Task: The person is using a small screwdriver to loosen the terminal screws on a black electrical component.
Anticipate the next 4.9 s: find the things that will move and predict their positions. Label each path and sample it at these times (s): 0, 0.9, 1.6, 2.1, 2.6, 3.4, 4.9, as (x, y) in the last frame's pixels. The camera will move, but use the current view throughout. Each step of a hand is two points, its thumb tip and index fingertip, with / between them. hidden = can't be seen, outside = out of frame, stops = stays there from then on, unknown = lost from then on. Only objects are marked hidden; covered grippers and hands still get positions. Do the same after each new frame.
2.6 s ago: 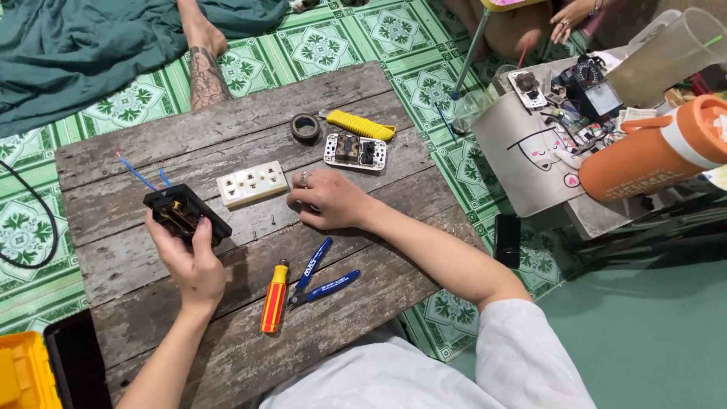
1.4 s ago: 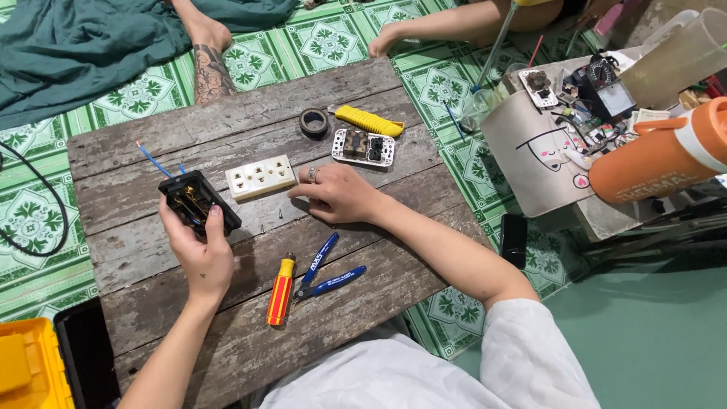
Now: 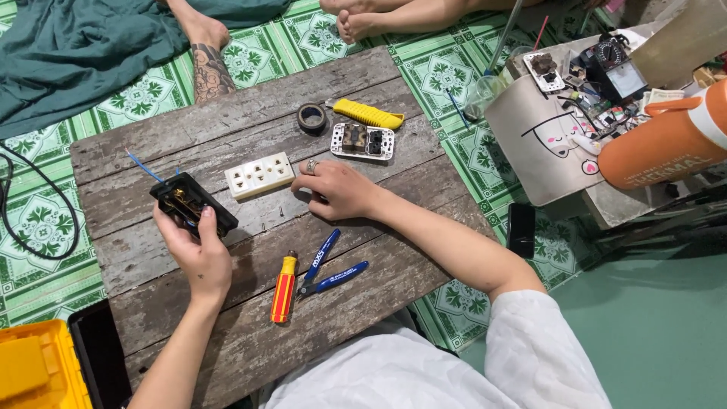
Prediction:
black socket body with blue wires: (193, 204) (196, 206) (191, 207) (186, 205) (205, 206) (214, 212) (233, 214)
small silver screwdriver: hidden hidden hidden hidden (343, 197) (340, 193) (297, 210)
left hand: (204, 211)/(168, 190) (205, 211)/(169, 190) (207, 214)/(170, 195) (201, 209)/(162, 190) (226, 212)/(184, 188) (231, 219)/(196, 192) (244, 223)/(194, 186)
right hand: (315, 198)/(298, 191) (315, 198)/(298, 192) (311, 202)/(292, 189) (311, 194)/(329, 189) (340, 208)/(350, 191) (337, 199)/(342, 191) (284, 219)/(282, 212)

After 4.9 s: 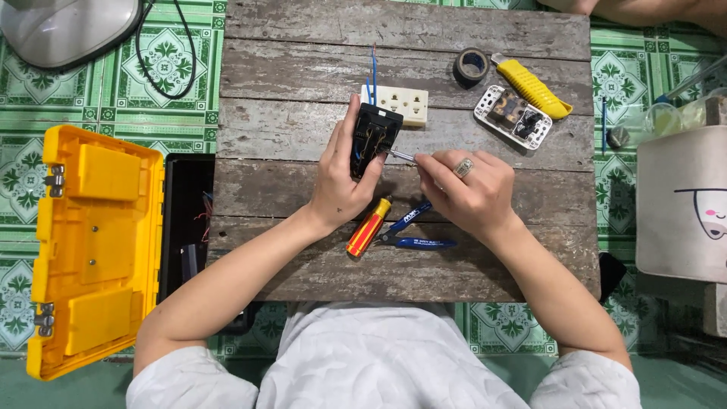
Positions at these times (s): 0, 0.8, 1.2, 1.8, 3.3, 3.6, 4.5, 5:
black socket body with blue wires: (375, 139) (362, 129) (362, 123) (378, 137) stops
left hand: (378, 152)/(356, 93) (369, 140)/(341, 84) (365, 133)/(352, 89) (381, 151)/(372, 100) (386, 157)/(370, 102) (384, 155)/(367, 99) (386, 154)/(373, 97) (382, 154)/(366, 100)
right hand: (419, 167)/(421, 159) (425, 166)/(421, 160) (434, 159)/(431, 158) (437, 157)/(433, 154) (426, 171)/(422, 160) (424, 170)/(419, 161) (431, 160)/(426, 163) (429, 161)/(424, 155)

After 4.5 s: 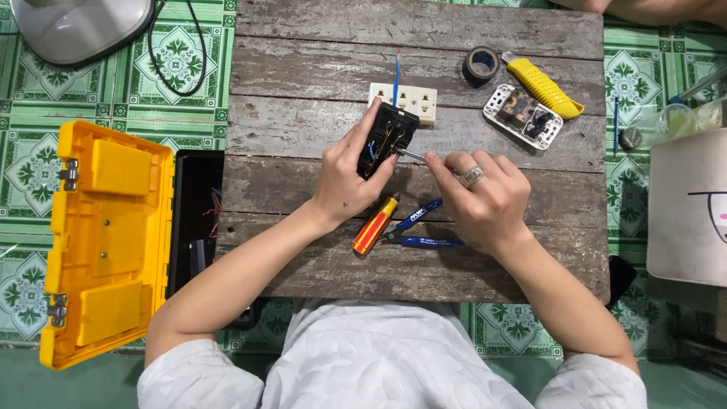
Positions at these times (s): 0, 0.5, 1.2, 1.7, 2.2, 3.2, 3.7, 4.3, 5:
left hand: (393, 152)/(381, 95) (390, 153)/(374, 99) (389, 155)/(376, 104) (392, 156)/(377, 106) (394, 159)/(379, 109) (398, 160)/(383, 103) (401, 162)/(391, 105) (398, 158)/(382, 104) (399, 161)/(384, 106)

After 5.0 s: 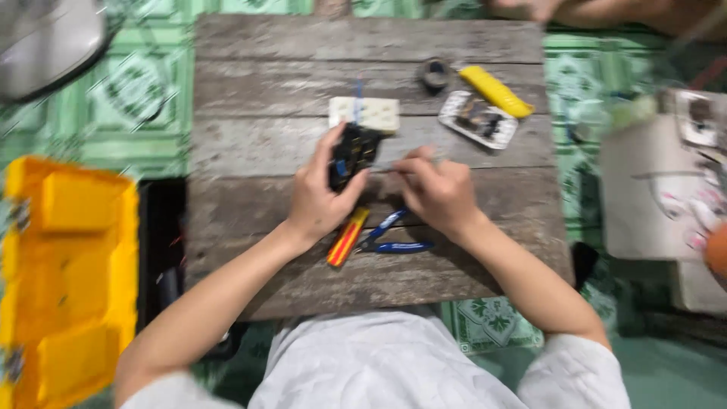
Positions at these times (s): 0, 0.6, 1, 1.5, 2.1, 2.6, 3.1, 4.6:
black socket body with blue wires: (353, 155) (357, 160) (357, 160) (359, 163) (356, 161) (359, 162) (358, 163) (340, 146)
small silver screwdriver: (407, 169) (417, 177) (420, 176) (420, 179) (418, 177) (418, 177) (416, 177) (422, 164)
left hand: (364, 172)/(345, 120) (363, 170)/(347, 119) (363, 171)/(345, 119) (365, 171)/(347, 120) (359, 170)/(341, 119) (362, 172)/(346, 120) (364, 174)/(347, 121) (354, 160)/(325, 109)
right hand: (395, 169)/(396, 165) (400, 171)/(401, 170) (396, 175)/(400, 168) (392, 177)/(400, 168) (399, 173)/(399, 170) (400, 174)/(400, 173) (397, 174)/(399, 174) (403, 159)/(410, 157)

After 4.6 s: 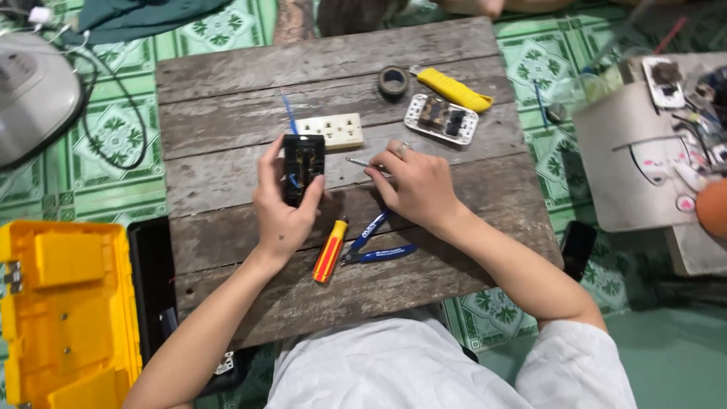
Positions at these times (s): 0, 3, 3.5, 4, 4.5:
black socket body with blue wires: (303, 167) (256, 145) (296, 174) (319, 175) (325, 180)
small silver screwdriver: (386, 172) (401, 181) stops
left hand: (320, 178)/(283, 134) (279, 166)/(229, 126) (330, 192)/(296, 147) (339, 191)/(309, 145) (335, 195)/(319, 155)

